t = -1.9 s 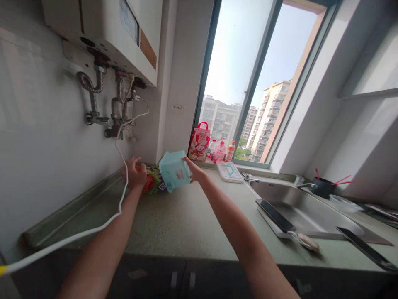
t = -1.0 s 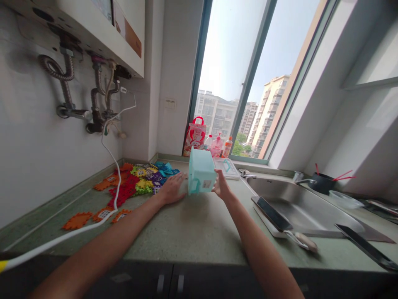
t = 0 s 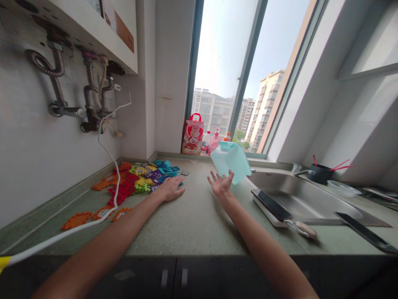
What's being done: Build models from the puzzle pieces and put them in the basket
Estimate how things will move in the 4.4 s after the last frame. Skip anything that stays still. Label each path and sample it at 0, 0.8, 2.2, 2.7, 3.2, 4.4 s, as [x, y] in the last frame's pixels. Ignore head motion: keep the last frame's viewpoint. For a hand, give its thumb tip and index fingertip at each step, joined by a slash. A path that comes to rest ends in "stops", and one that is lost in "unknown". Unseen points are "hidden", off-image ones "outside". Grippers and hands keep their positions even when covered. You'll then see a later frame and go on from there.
light turquoise plastic basket: [231, 162] [227, 166] [228, 173] stops
left hand: [184, 189]/[185, 179] [184, 189]/[186, 180] [135, 210]/[137, 187] [140, 200]/[142, 181] [176, 179]/[175, 175] [180, 184]/[181, 183]
right hand: [230, 171]/[227, 170] [228, 166]/[225, 158] [190, 192]/[189, 180] [191, 191]/[190, 183] [191, 191]/[190, 183] [190, 190]/[187, 189]

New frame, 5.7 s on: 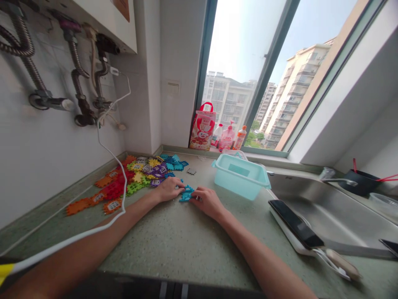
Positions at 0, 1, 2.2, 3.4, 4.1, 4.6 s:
dark blue puzzle piece: hidden hidden hidden [189, 180] [182, 180] [179, 181]
left hand: [185, 190]/[187, 191] [185, 187]/[187, 187] [175, 168]/[175, 167] [190, 178]/[193, 174] [183, 181]/[179, 183] [183, 185]/[181, 182]
right hand: [191, 201]/[191, 200] [189, 201]/[189, 202] [195, 184]/[194, 189] [200, 182]/[199, 185] [203, 182]/[202, 172] [200, 183]/[200, 183]

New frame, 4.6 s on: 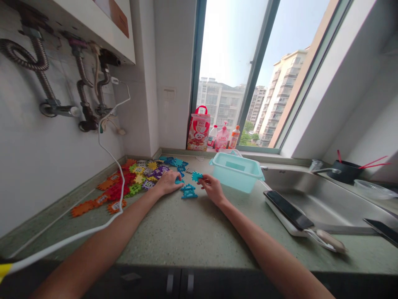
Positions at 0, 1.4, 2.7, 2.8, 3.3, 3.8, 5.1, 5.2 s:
teal toothed puzzle piece: [197, 177] [195, 175] [193, 182] [191, 183] [189, 186] [191, 190] stops
dark blue puzzle piece: [178, 180] [172, 200] [172, 200] [172, 200] [172, 200] [172, 200] hidden hidden
left hand: [183, 184]/[180, 181] [192, 178]/[191, 176] [188, 184]/[187, 183] [187, 185]/[186, 184] [184, 187]/[184, 184] [187, 196]/[189, 189] [190, 203]/[192, 191] [190, 203]/[192, 191]
right hand: [198, 180]/[198, 180] [197, 178]/[202, 185] [195, 184]/[195, 184] [195, 185]/[194, 186] [194, 187]/[193, 188] [195, 188]/[193, 187] [189, 197]/[192, 188] [189, 198]/[191, 188]

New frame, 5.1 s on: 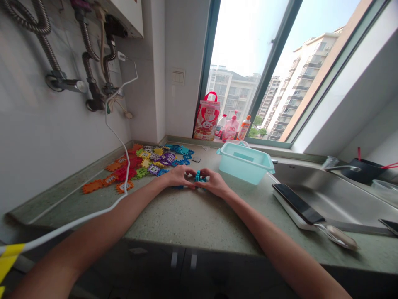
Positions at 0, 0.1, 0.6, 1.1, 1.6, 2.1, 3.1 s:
left hand: [195, 189]/[197, 178] [195, 189]/[197, 177] [187, 183]/[194, 168] [193, 186]/[197, 176] [194, 186]/[197, 178] [194, 186]/[197, 177] [198, 179]/[199, 173]

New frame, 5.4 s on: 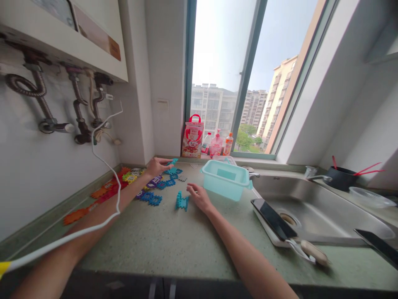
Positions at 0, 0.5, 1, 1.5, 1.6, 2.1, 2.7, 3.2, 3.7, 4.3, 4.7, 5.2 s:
teal toothed puzzle piece: hidden [179, 189] [178, 195] [176, 195] [175, 197] [172, 197] [176, 200] [174, 201] [184, 189] [181, 197] stops
right hand: [187, 186]/[185, 185] [175, 197]/[176, 183] [178, 192]/[178, 185] [176, 196]/[175, 187] [176, 197]/[176, 185] [175, 200]/[174, 185] [176, 202]/[173, 187] [172, 204]/[170, 191] [181, 196]/[183, 183] [180, 204]/[180, 193] [179, 203]/[180, 192] [180, 205]/[180, 189]

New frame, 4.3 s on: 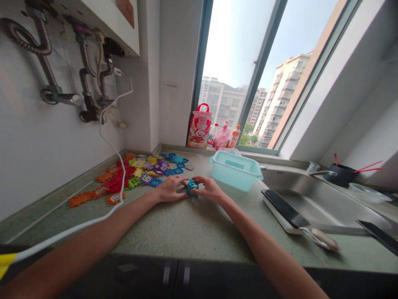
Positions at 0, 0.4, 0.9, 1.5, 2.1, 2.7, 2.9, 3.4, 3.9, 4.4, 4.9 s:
teal toothed puzzle piece: hidden hidden hidden hidden hidden [193, 168] [193, 179] [198, 177] [194, 184] stops
left hand: [187, 196]/[192, 179] [187, 196]/[192, 179] [187, 196]/[191, 178] [183, 182]/[186, 173] [185, 160]/[184, 157] [187, 167]/[191, 168] [185, 180]/[192, 183] [188, 193]/[192, 174] [187, 196]/[193, 175] [188, 197]/[192, 176] [187, 193]/[190, 177]
right hand: [192, 191]/[190, 180] [191, 190]/[191, 180] [191, 192]/[191, 177] [197, 181]/[196, 172] [203, 171]/[199, 169] [196, 179]/[198, 164] [191, 187]/[190, 170] [196, 183]/[199, 173] [193, 192]/[194, 183] [194, 193]/[193, 181] [195, 193]/[193, 191]

